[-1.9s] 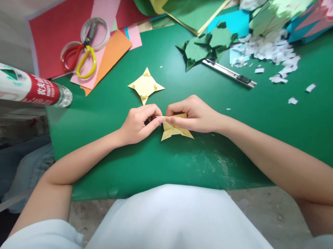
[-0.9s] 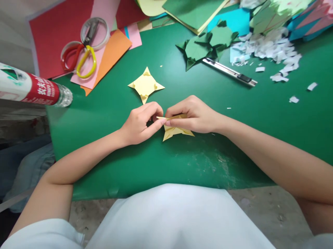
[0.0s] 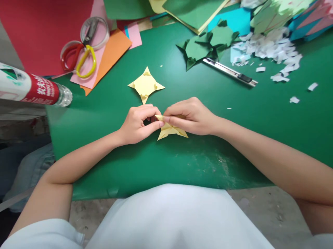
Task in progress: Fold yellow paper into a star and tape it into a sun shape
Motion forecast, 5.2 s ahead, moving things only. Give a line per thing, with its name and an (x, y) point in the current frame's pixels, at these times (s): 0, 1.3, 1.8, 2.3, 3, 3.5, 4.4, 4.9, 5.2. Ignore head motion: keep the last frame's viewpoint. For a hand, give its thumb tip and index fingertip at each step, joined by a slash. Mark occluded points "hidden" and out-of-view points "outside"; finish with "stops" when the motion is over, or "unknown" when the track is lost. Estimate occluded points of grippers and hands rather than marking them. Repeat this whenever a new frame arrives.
yellow origami star: (171, 127) (171, 128) (167, 111) (166, 117) stops
left hand: (167, 121)/(158, 125) (166, 117)/(155, 124) (150, 101)/(143, 113) (169, 122)/(161, 110) (164, 118)/(160, 106) (163, 117)/(161, 109) (164, 119)/(162, 111) (163, 115)/(159, 110) (162, 117)/(159, 104)
right hand: (163, 118)/(166, 124) (162, 124)/(175, 126) (166, 122)/(166, 115) (164, 121)/(176, 121) (164, 116)/(176, 119) (164, 114)/(166, 107) (170, 111)/(168, 111) (169, 106)/(167, 108) (167, 109)/(166, 111)

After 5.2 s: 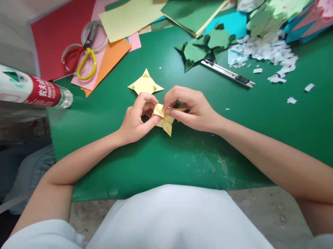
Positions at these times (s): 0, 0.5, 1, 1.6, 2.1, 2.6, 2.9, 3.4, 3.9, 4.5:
yellow origami star: (164, 116) (159, 116) (160, 115) (161, 114) (162, 119) (162, 121) stops
left hand: (161, 118)/(158, 105) (159, 112)/(160, 105) (159, 111)/(160, 106) (161, 110)/(163, 104) (163, 115)/(164, 110) (164, 118)/(161, 115) (166, 117)/(161, 117) (166, 114)/(161, 116) (167, 115)/(161, 117) (161, 110)/(157, 120)
right hand: (166, 110)/(165, 112) (164, 111)/(164, 111) (163, 113)/(163, 107) (164, 108)/(161, 108) (162, 112)/(159, 108) (162, 109)/(167, 112) (161, 110)/(167, 113) (163, 109)/(170, 113) (165, 108)/(171, 114) (161, 112)/(168, 115)

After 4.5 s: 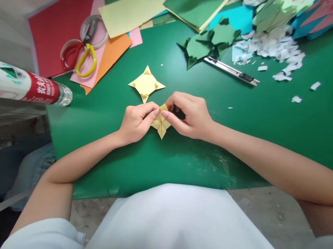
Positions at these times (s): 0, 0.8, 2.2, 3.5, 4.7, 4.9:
yellow origami star: (162, 121) (163, 120) (162, 118) (175, 126) (169, 126) (169, 125)
left hand: (162, 109)/(158, 118) (163, 110)/(162, 112) (158, 111)/(159, 113) (168, 120)/(162, 120) (168, 119)/(160, 119) (166, 116)/(161, 118)
right hand: (163, 111)/(170, 113) (163, 117)/(173, 120) (157, 117)/(171, 121) (165, 122)/(187, 122) (165, 122)/(182, 123) (165, 121)/(179, 123)

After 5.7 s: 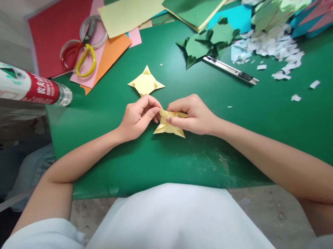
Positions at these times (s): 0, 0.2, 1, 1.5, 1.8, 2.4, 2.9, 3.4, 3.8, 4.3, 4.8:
yellow origami star: (170, 122) (170, 122) (170, 122) (170, 122) (170, 123) (169, 126) (166, 126) (164, 120) (168, 118) (169, 115) (168, 115)
left hand: (162, 108)/(162, 111) (161, 107)/(161, 110) (160, 108)/(159, 112) (159, 107)/(155, 113) (158, 109)/(153, 117) (170, 122)/(160, 114) (169, 122)/(157, 125) (164, 115)/(151, 121) (165, 114)/(152, 120) (168, 116)/(162, 113) (166, 109)/(160, 114)
right hand: (164, 118)/(184, 119) (163, 116)/(185, 118) (162, 117)/(184, 118) (164, 117)/(180, 122) (162, 120)/(179, 124) (163, 122)/(181, 123) (160, 124)/(171, 126) (164, 120)/(169, 116) (165, 113)/(173, 115) (164, 109)/(171, 112) (165, 110)/(173, 112)

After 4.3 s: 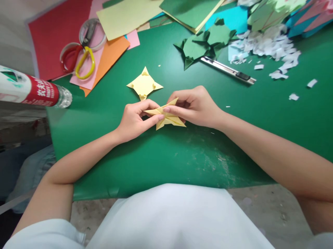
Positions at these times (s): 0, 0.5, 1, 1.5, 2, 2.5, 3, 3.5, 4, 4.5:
yellow origami star: (167, 116) (167, 115) (167, 111) (169, 113) (167, 112) (168, 112) (168, 111) (168, 111) (167, 110) (165, 109)
left hand: (166, 116)/(161, 114) (164, 109)/(158, 114) (159, 111)/(157, 112) (157, 116)/(163, 122) (160, 121)/(163, 121) (165, 120)/(165, 119) (161, 119)/(163, 121) (165, 121)/(163, 124) (162, 119)/(162, 122) (162, 119)/(161, 124)
right hand: (162, 110)/(169, 113) (162, 111)/(172, 112) (169, 108)/(168, 108) unknown

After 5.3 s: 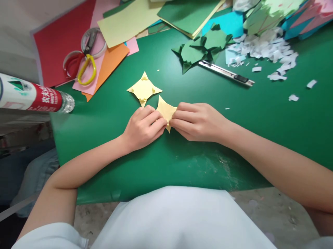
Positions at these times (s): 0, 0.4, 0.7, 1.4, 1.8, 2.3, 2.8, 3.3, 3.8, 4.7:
yellow origami star: (165, 112) (165, 112) (165, 112) (166, 113) (166, 113) (166, 113) (168, 111) (169, 112) (170, 104) (170, 104)
left hand: (165, 122)/(161, 125) (165, 122)/(164, 125) (164, 122)/(164, 122) (162, 122)/(164, 116) (160, 123)/(165, 116) (171, 129)/(166, 119) (156, 123)/(166, 116) (157, 125)/(168, 114) (155, 116)/(156, 116) (152, 115)/(156, 115)
right hand: (172, 122)/(176, 127) (173, 119)/(173, 124) (171, 118)/(171, 121) (169, 118)/(169, 113) (172, 117)/(170, 111) (179, 111)/(169, 112) (179, 109)/(171, 112) (177, 109)/(169, 116) (183, 102)/(171, 106) (182, 103)/(171, 106)

